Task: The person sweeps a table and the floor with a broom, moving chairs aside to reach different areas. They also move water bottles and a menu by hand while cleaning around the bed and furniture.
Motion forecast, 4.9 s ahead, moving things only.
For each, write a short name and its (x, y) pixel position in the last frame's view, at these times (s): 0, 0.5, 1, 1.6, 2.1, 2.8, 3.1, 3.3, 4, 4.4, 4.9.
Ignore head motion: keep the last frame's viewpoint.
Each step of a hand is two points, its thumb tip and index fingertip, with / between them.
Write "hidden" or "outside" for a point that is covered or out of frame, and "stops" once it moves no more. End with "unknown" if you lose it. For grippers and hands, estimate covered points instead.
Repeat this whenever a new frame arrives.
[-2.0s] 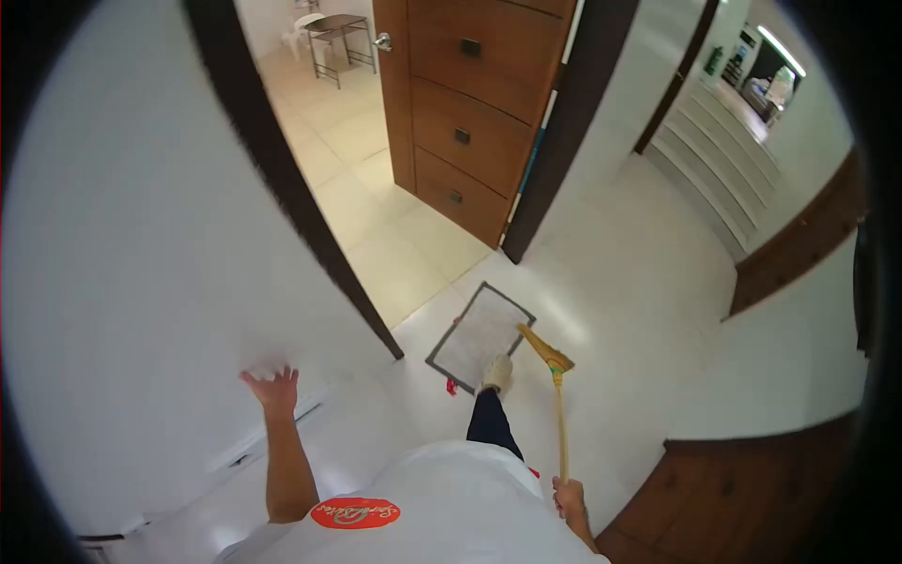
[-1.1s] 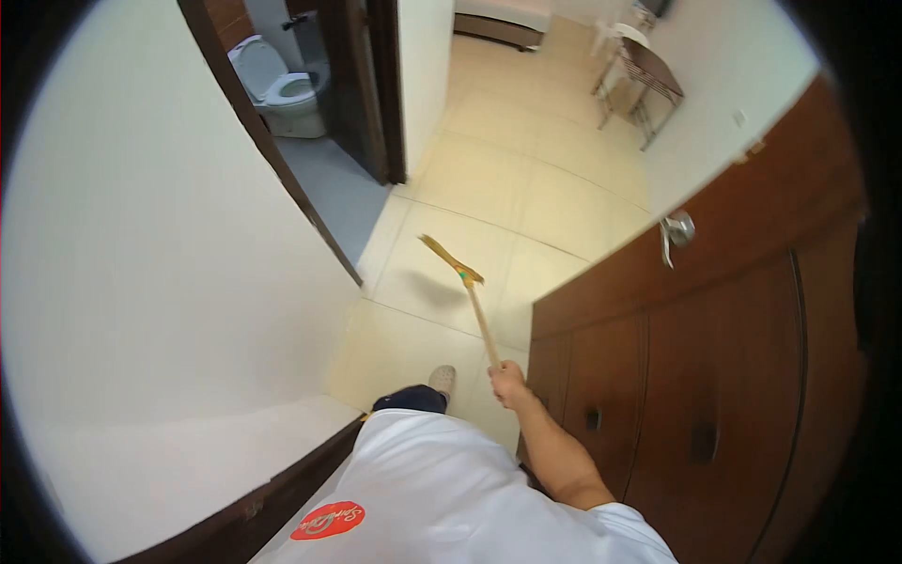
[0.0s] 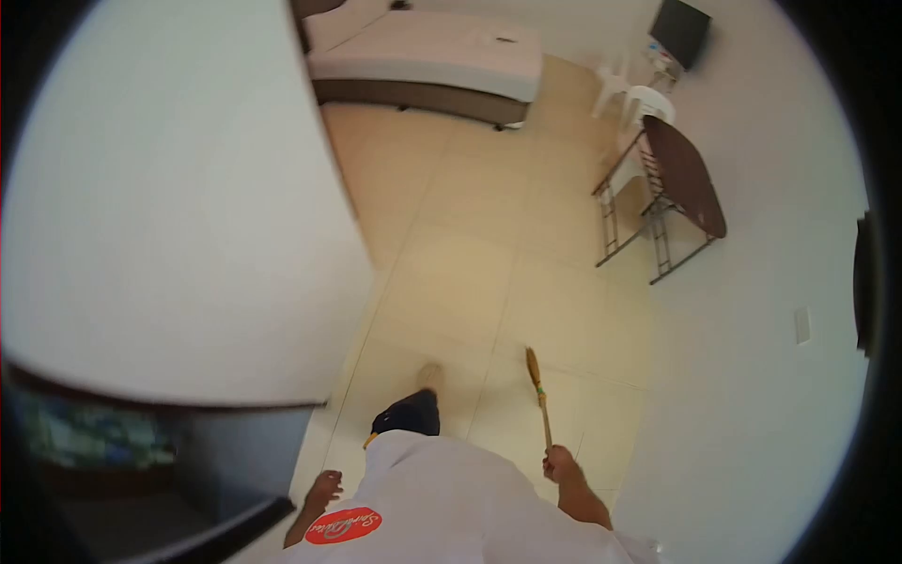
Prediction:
straw broom with wooden handle: (543, 403) (604, 216) (663, 91) (706, 113) (696, 118) (660, 100) (675, 87) (667, 72) (669, 102) (633, 154) (614, 85)
left hand: (342, 473)/(340, 476) (460, 157)/(460, 157) (487, 161)/(482, 167) (563, 67)/(560, 69) (539, 59)/(538, 61) (586, 57)/(587, 59) (562, 69)/(561, 72) (570, 72)/(569, 76) (557, 76)/(554, 79) (590, 65)/(590, 68) (549, 64)/(544, 67)
right hand: (548, 450)/(546, 452) (611, 292)/(605, 299) (659, 126)/(661, 129) (668, 126)/(672, 133) (668, 130)/(668, 132) (615, 96)/(617, 102) (633, 91)/(633, 95) (635, 80)/(639, 86) (621, 92)/(626, 100) (586, 148)/(587, 155) (614, 99)/(612, 99)

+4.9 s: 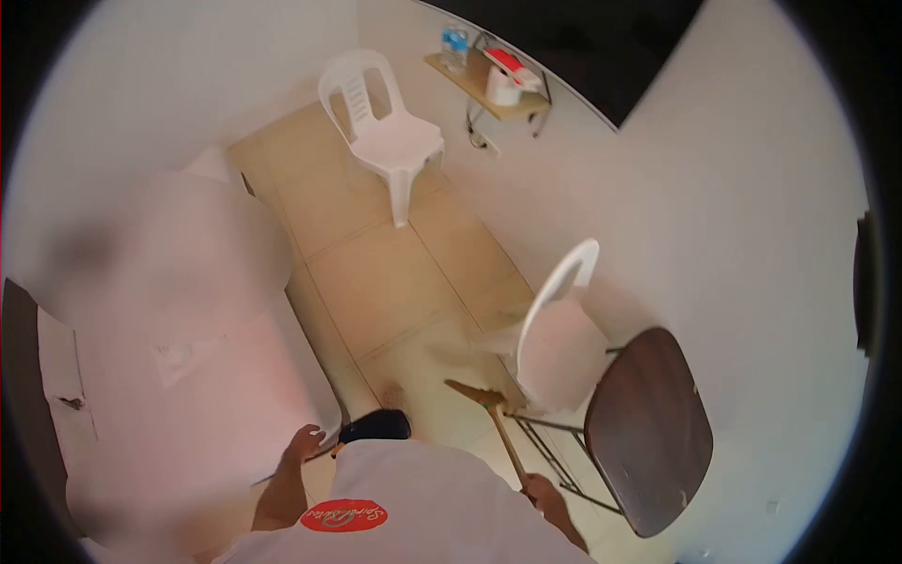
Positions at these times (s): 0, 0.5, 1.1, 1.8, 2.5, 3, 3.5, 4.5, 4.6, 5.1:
straw broom with wooden handle: (499, 423) (415, 275) (362, 127) (387, 117) (393, 111) (435, 135) stops
pair of water bottles: (454, 47) (454, 47) (454, 47) (454, 47) (454, 47) (454, 47) (459, 43) (564, 195) (601, 242) (672, 377)
red menu stand with tissue roll: (509, 75) (509, 75) (509, 75) (509, 75) (509, 75) (499, 74) (498, 72) (549, 403) (560, 440) (647, 479)
left hand: (325, 437)/(320, 434) (366, 273)/(365, 240) (385, 65)/(383, 66) (398, 41)/(397, 46) (413, 54)/(404, 45) (463, 38)/(454, 15) (468, 40)/(466, 27) (576, 195)/(597, 169) (611, 252)/(636, 228) (682, 390)/(701, 377)
right hand: (524, 475)/(521, 483) (424, 268)/(427, 270) (463, 97)/(477, 93) (486, 66)/(502, 55) (491, 72)/(519, 57) (487, 71)/(513, 61) (490, 69)/(508, 69) (527, 385)/(545, 417) (541, 427)/(556, 456) (639, 480)/(640, 492)

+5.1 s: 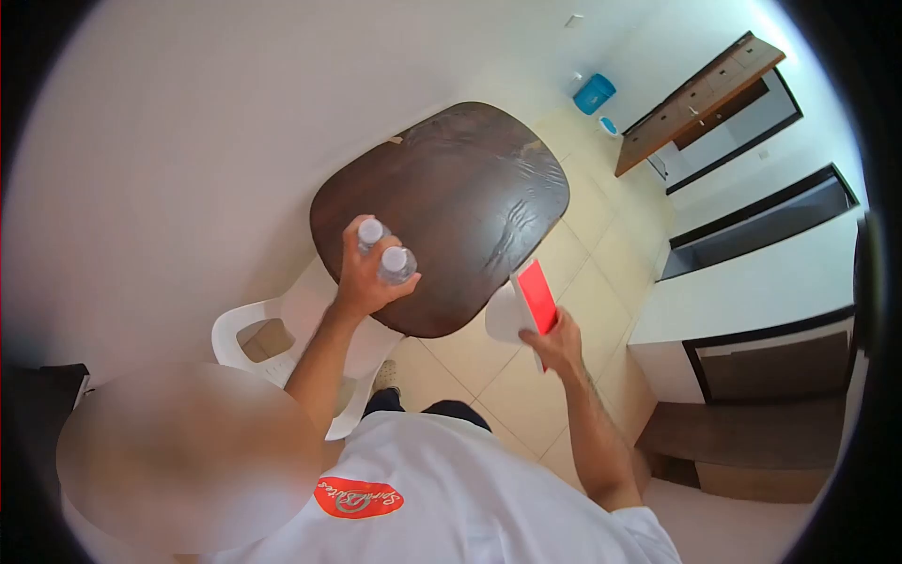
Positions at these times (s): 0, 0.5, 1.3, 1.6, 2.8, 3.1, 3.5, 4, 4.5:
pair of water bottles: (383, 252) (421, 173) (447, 156) (445, 165) stops
red menu stand with tissue roll: (527, 302) (455, 152) (466, 132) (463, 140) stops
white plastic chair: (299, 336) (299, 336) (299, 336) (299, 336) (314, 352) (300, 355) (272, 356) (283, 335) (286, 306)
left hand: (413, 277)/(397, 246) (450, 179)/(443, 153) (483, 164)/(466, 116) (434, 197)/(401, 160) (299, 429)/(273, 413) (264, 425)/(246, 414) (203, 418)/(186, 410) (193, 342)/(183, 340) (209, 270)/(201, 264)
right hand: (529, 334)/(544, 317) (472, 172)/(479, 158) (487, 147)/(482, 120) (528, 165)/(527, 161) (507, 344)/(507, 329) (500, 343)/(498, 327) (532, 358)/(533, 346) (466, 350)/(472, 339) (456, 446)/(467, 437)

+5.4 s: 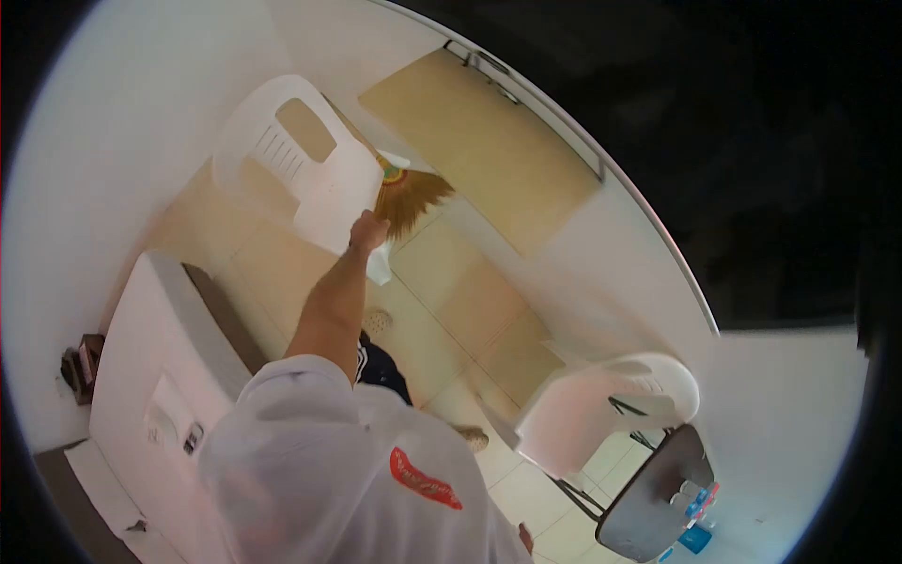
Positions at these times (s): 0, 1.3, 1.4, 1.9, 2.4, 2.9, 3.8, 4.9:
straw broom with wooden handle: (386, 169) (524, 378) (498, 346) (580, 328) (596, 455) (508, 523) (535, 461) (506, 297)
left hand: (388, 222)/(370, 219) (450, 297)/(442, 313) (414, 238)/(403, 245) (308, 200)/(312, 228) (331, 215)/(326, 226) (335, 309)/(329, 310) (346, 260)/(341, 257) (232, 173)/(231, 161)
right hand: (522, 525)/(519, 522) (472, 368)/(486, 364) (451, 380)/(457, 380) (529, 423)/(539, 408) (509, 512)/(521, 498) (517, 522)/(517, 523) (514, 486)/(512, 488) (393, 451)/(421, 428)

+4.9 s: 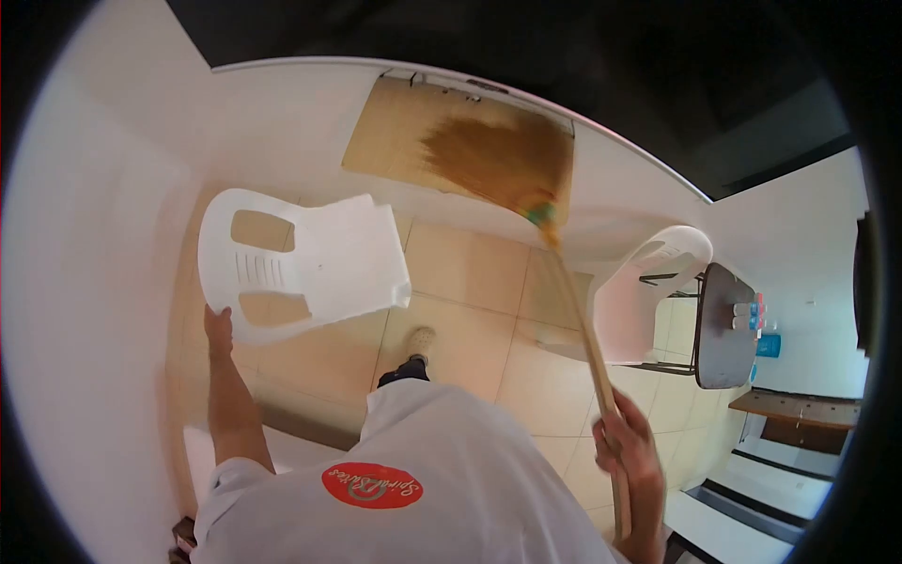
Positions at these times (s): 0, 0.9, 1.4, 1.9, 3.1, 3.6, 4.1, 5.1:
straw broom with wooden handle: (558, 261) (495, 368) (528, 444) (566, 530) (650, 524) (677, 531) (714, 502) (746, 467)
white plastic chair: (307, 265) (349, 306) (381, 280) (427, 298) (582, 412) (614, 443) (651, 438) (728, 419)
left hand: (231, 308)/(220, 298) (315, 378)/(305, 360) (336, 327)/(339, 318) (446, 363)/(437, 355) (641, 474)/(649, 442) (660, 492)/(662, 469) (692, 474)/(695, 455) (767, 444)/(766, 430)
right hand: (612, 415)/(605, 389) (509, 426)/(513, 407) (519, 494)/(522, 484) (549, 544)/(551, 540) (641, 535)/(639, 534) (670, 541)/(669, 539) (709, 515)/(708, 513) (742, 476)/(741, 475)

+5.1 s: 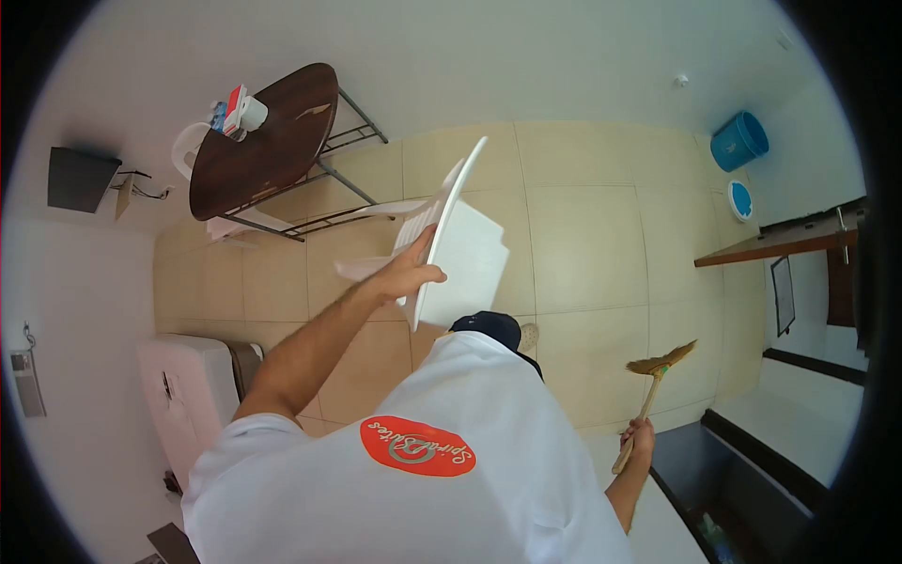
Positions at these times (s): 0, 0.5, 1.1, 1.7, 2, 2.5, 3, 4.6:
straw broom with wooden handle: (653, 392) (624, 392) (548, 351) (542, 262) (524, 178) (440, 168) (299, 250) (151, 256)
white plastic chair: (448, 251) (499, 193) (458, 139) (432, 110) (432, 108) (432, 108) (432, 108) hidden
left hand: (441, 277)/(435, 229) (441, 135)/(449, 124) (376, 54)/(380, 47) (346, 31)/(347, 28) (342, 92)/(340, 92) (324, 398)/(322, 400) (278, 380)/(283, 382) (133, 327)/(136, 329)
right hand: (635, 420)/(639, 416) (618, 421)/(619, 420) (537, 382)/(532, 384) (533, 297)/(535, 300) (530, 208)/(536, 208) (452, 168)/(454, 172) (313, 242)/(317, 244) (154, 246)/(155, 242)

